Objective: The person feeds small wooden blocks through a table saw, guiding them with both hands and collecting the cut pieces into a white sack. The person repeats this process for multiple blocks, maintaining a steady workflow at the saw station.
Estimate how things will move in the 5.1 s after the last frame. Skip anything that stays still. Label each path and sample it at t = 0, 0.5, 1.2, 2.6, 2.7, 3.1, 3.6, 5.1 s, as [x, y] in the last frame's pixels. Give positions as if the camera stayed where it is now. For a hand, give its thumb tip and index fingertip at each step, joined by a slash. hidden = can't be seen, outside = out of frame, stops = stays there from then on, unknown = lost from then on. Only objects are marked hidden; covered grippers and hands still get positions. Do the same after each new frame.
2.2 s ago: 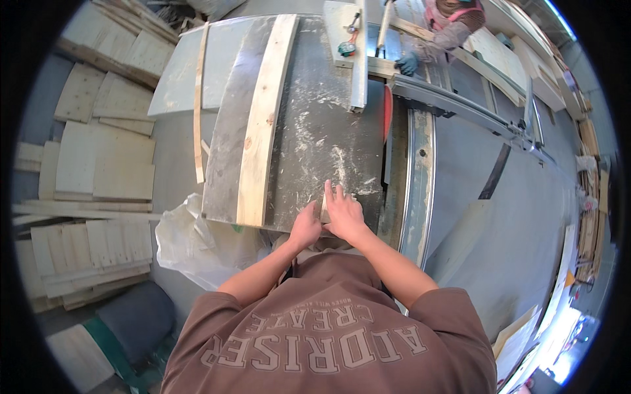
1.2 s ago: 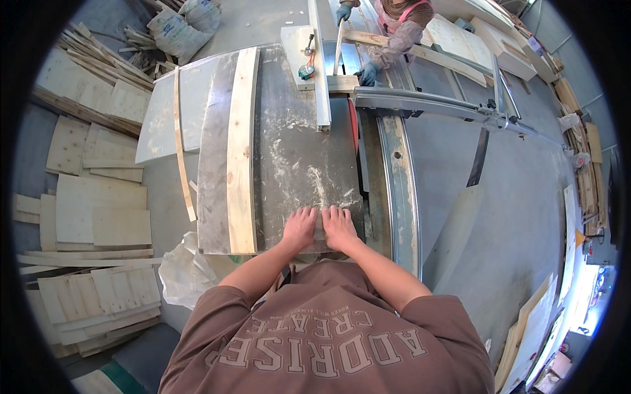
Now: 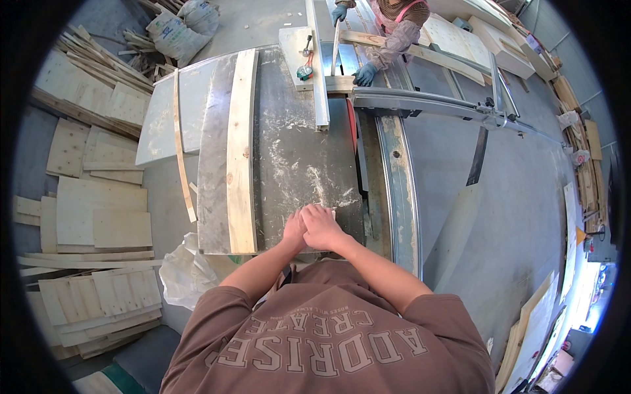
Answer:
small square wooden block: [325, 219] [325, 219] [325, 219] [325, 219] [325, 219] [325, 219] [325, 219] [275, 227]
small square wooden block: hidden hidden hidden [341, 129] [341, 129] [341, 129] [319, 157] [142, 257]
left hand: [312, 229]/[312, 217] [313, 232]/[312, 218] [312, 240]/[314, 213] [313, 240]/[313, 214] [312, 240]/[313, 213] [313, 238]/[306, 203] [304, 249]/[282, 226] [214, 252]/[205, 252]
right hand: [308, 230]/[305, 217] [302, 225]/[301, 219] [327, 236]/[325, 208] [327, 234]/[325, 209] [327, 233]/[325, 209] [329, 200]/[327, 185] [341, 169]/[336, 148] [285, 226]/[280, 215]

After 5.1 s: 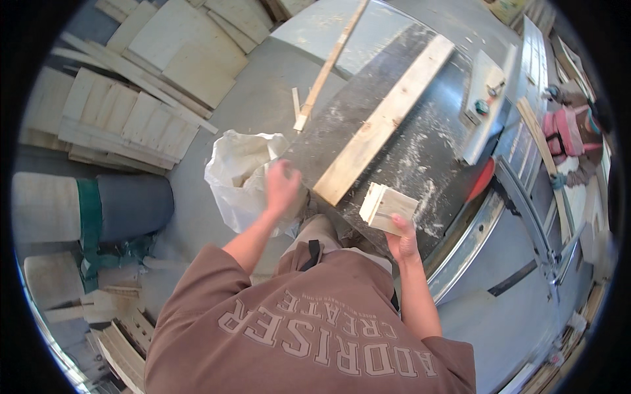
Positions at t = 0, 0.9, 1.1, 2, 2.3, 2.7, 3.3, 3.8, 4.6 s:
white woven sack: [248, 180] [221, 159] [225, 161] [286, 162] stops
left hand: [297, 174]/[286, 166] [200, 206]/[210, 216] [202, 210]/[211, 220] [335, 190]/[330, 166] [335, 193]/[325, 161] [338, 199]/[329, 161] [343, 196]/[334, 158] [374, 212]/[380, 179] [373, 210]/[379, 183]
right hand: [393, 217]/[390, 200] [249, 223]/[255, 211] [254, 208]/[267, 202] [379, 232]/[380, 232] [377, 252]/[379, 251] [374, 242]/[378, 243] [375, 233]/[377, 236] [378, 232]/[382, 232] [380, 233]/[384, 233]

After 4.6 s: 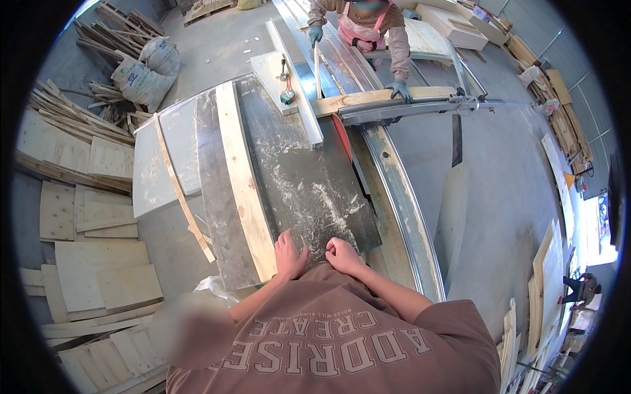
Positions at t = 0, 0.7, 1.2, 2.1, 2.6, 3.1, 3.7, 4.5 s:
right hand: [328, 253]/[330, 249] [328, 253]/[330, 249] [328, 252]/[330, 248] [341, 271]/[347, 266] [343, 276]/[351, 274] [343, 276]/[351, 272] stops

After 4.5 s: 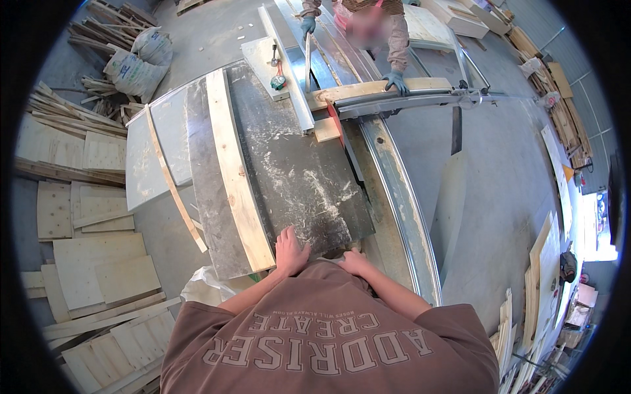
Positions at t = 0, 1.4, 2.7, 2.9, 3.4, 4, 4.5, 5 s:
small square wooden block: [326, 129] [320, 178] [304, 229] stops
small wooden block with a knot: hidden [328, 136] [328, 136] [328, 136] [328, 136] [328, 136] [328, 136] [340, 171]
left hand: [307, 245]/[292, 226] [294, 259]/[276, 245] [311, 243]/[297, 223] stops
right hand: [338, 263]/[346, 257] [321, 197]/[332, 175] [322, 247]/[321, 243] [321, 249]/[321, 245] [321, 250]/[321, 245] [322, 249]/[322, 245] [323, 244]/[324, 240] [332, 180]/[358, 166]

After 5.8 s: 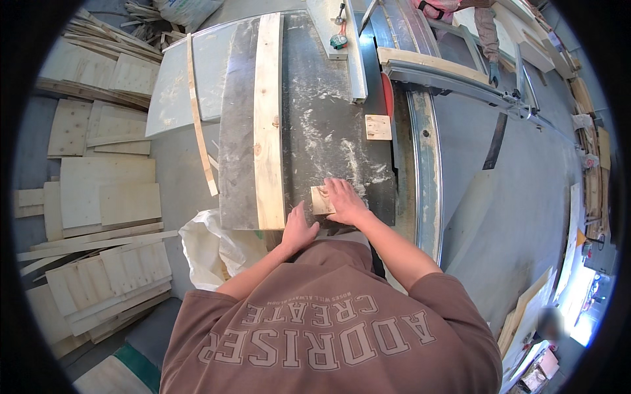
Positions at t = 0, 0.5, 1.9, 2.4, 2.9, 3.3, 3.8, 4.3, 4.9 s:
small square wooden block: [378, 127] [378, 127] [378, 127] [378, 127] [378, 127] [378, 127] [380, 154] [350, 172] [327, 199]
left hand: [315, 223]/[301, 202] [323, 218]/[314, 197] [318, 213]/[319, 190] [317, 214]/[318, 190] [317, 214]/[318, 189] [317, 213]/[319, 188] [316, 212]/[297, 180] [309, 206]/[295, 184] [316, 209]/[311, 196]
right hand: [332, 213]/[329, 179] [328, 212]/[346, 184] [337, 210]/[334, 186] [337, 206]/[334, 185] [338, 202]/[334, 186] [337, 205]/[335, 186] [366, 161]/[397, 152] [351, 188]/[365, 165] [329, 199]/[346, 184]

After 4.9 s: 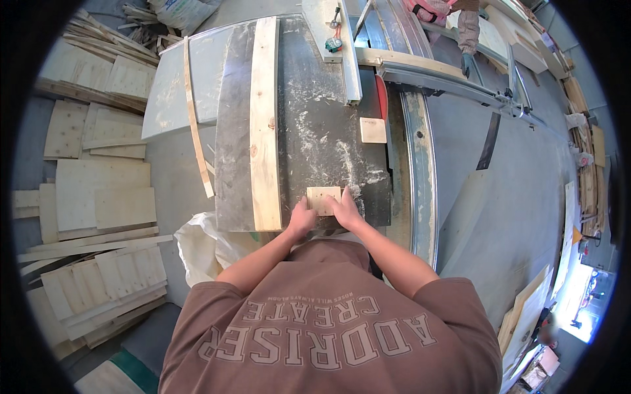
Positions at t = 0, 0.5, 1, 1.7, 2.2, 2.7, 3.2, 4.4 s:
small square wooden block: [323, 200] [321, 203] [321, 200] [321, 200] [321, 200] [321, 200] [321, 200] [311, 193]
small square wooden block: [373, 130] [373, 130] [373, 130] [373, 130] [373, 130] [373, 130] [376, 140] [326, 194]
left hand: [313, 210]/[308, 197] [317, 217]/[311, 178] [313, 208]/[314, 191] [313, 217]/[315, 190] [313, 216]/[315, 190] [315, 214]/[315, 185] [315, 214]/[296, 182] [310, 200]/[314, 197]
right hand: [326, 200]/[342, 186] [328, 216]/[329, 181] [333, 207]/[326, 189] [332, 208]/[327, 189] [332, 207]/[327, 188] [327, 209]/[329, 184] [363, 150]/[389, 150] [311, 198]/[328, 186]

